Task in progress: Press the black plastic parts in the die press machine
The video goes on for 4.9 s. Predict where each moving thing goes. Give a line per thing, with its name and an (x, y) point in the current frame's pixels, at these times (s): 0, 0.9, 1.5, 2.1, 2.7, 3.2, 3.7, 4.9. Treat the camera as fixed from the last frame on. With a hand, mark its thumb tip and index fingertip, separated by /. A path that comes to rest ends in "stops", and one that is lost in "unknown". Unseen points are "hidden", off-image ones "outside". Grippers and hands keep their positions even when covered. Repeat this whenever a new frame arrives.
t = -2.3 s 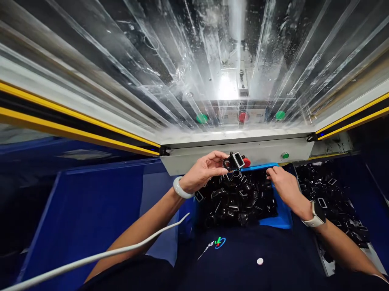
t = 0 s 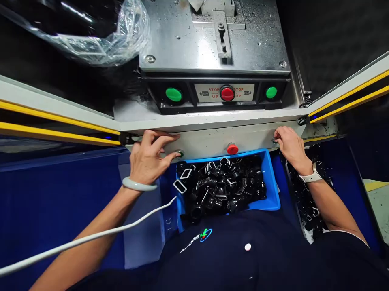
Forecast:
black plastic part: hidden (220, 161) (221, 146) (227, 137) outside outside stops
left hand: (180, 149)/(177, 139) (225, 165)/(223, 159) (216, 154)/(214, 142) (235, 144)/(235, 133) outside (195, 29)/(188, 5) (184, 153)/(181, 139) (198, 130)/(205, 142)
right hand: (279, 136)/(274, 137) (258, 167)/(252, 165) (258, 163)/(252, 161) (238, 138)/(239, 137) outside (287, 147)/(287, 139) (280, 139)/(274, 138) (266, 168)/(263, 169)

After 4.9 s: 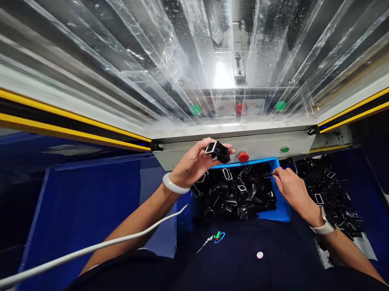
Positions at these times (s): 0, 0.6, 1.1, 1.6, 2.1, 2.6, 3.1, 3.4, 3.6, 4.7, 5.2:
black plastic part: (230, 11) (230, 11) (230, 11) outside hidden hidden hidden hidden hidden hidden hidden
black plastic part: (218, 151) (236, 160) (232, 123) (214, 14) (232, 14) hidden hidden hidden hidden hidden (231, 10)
black plastic part: hidden hidden hidden hidden hidden hidden hidden hidden hidden (238, 147) (212, 31)
left hand: (215, 138)/(220, 149) (230, 146)/(232, 161) (234, 120)/(234, 121) outside/(206, 2) unknown
right hand: (276, 176)/(273, 177) (246, 161)/(248, 160) (241, 118)/(244, 120) (227, 14)/(237, 5) (299, 159)/(299, 149) (288, 149)/(285, 148) (289, 149)/(283, 147) (275, 171)/(271, 172) (269, 182)/(266, 187) (243, 153)/(250, 153) (218, 6)/outside

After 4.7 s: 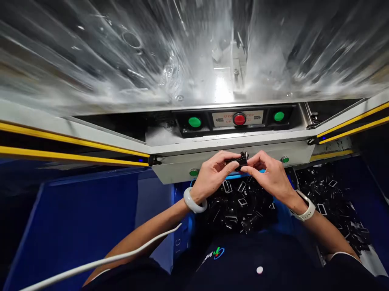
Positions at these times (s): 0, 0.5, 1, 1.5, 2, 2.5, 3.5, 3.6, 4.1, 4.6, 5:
black plastic part: (238, 162) (211, 50) (218, 46) (226, 42) (226, 42) (226, 42) (226, 42) (226, 42) (230, 31) (311, 157) hidden
black plastic part: (201, 192) (201, 192) (201, 192) (201, 192) (201, 192) (201, 192) (224, 168) (224, 165) (205, 55) (224, 25) (229, 38)
left hand: (239, 162)/(241, 157) (207, 40)/(202, 46) unknown
right hand: (242, 167)/(249, 167) (217, 28)/(239, 19) (306, 168)/(308, 154) (286, 160)/(285, 159) (278, 173)/(273, 172) (272, 183)/(267, 185) (238, 177)/(221, 174) (241, 176)/(224, 173) (219, 28)/(239, 21) (301, 158)/(304, 142) (287, 159)/(283, 157)

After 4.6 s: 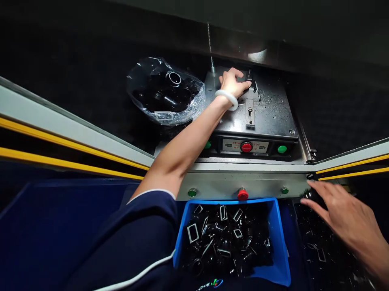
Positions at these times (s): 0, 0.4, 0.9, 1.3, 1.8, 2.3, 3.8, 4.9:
black plastic part: (245, 79) (248, 89) hidden hidden hidden hidden (304, 177) hidden
black plastic part: (193, 233) (193, 233) (193, 233) (193, 233) (192, 218) (224, 192) (243, 77) hidden
left hand: (245, 88)/(240, 81) (197, 185)/(197, 181) (194, 193)/(194, 183) (184, 225)/(189, 215) (191, 214)/(189, 214) (212, 183)/(217, 188) (249, 81)/(240, 76) (195, 198)/(194, 197)
right hand: (301, 195)/(304, 178) (286, 191)/(282, 189) (287, 189)/(283, 189) (267, 218)/(260, 217) (264, 217)/(264, 216) (234, 198)/(237, 194) (295, 182)/(299, 167) (269, 214)/(263, 214)

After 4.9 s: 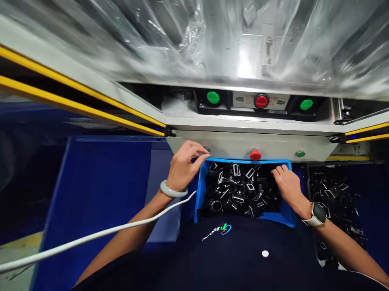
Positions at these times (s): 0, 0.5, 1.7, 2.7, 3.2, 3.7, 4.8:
black plastic part: hidden hidden (238, 151) (242, 122) outside outside hidden
left hand: (208, 154)/(207, 154) (206, 177)/(218, 169) (233, 149)/(236, 148) (245, 124)/(241, 118) outside (253, 24)/(248, 10) (217, 161)/(219, 162)
right hand: (280, 175)/(273, 174) (275, 181)/(264, 172) (263, 159)/(256, 154) (257, 130)/(253, 129) outside (328, 166)/(333, 150) (276, 179)/(268, 174)

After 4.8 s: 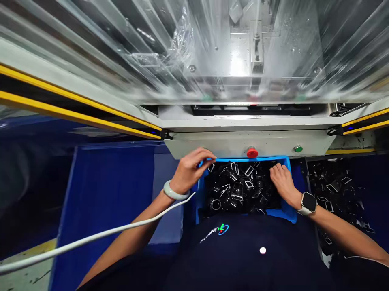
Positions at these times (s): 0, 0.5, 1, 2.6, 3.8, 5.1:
black plastic part: hidden hidden (230, 156) outside hidden hidden
left hand: (214, 161)/(217, 161) (229, 180)/(237, 178) (226, 161)/(220, 151) outside (222, 171)/(223, 167) (242, 163)/(245, 150)
right hand: (277, 176)/(268, 172) (275, 174)/(267, 169) (266, 166)/(259, 161) (326, 155)/(334, 139) (280, 178)/(274, 178) (246, 151)/(249, 151)

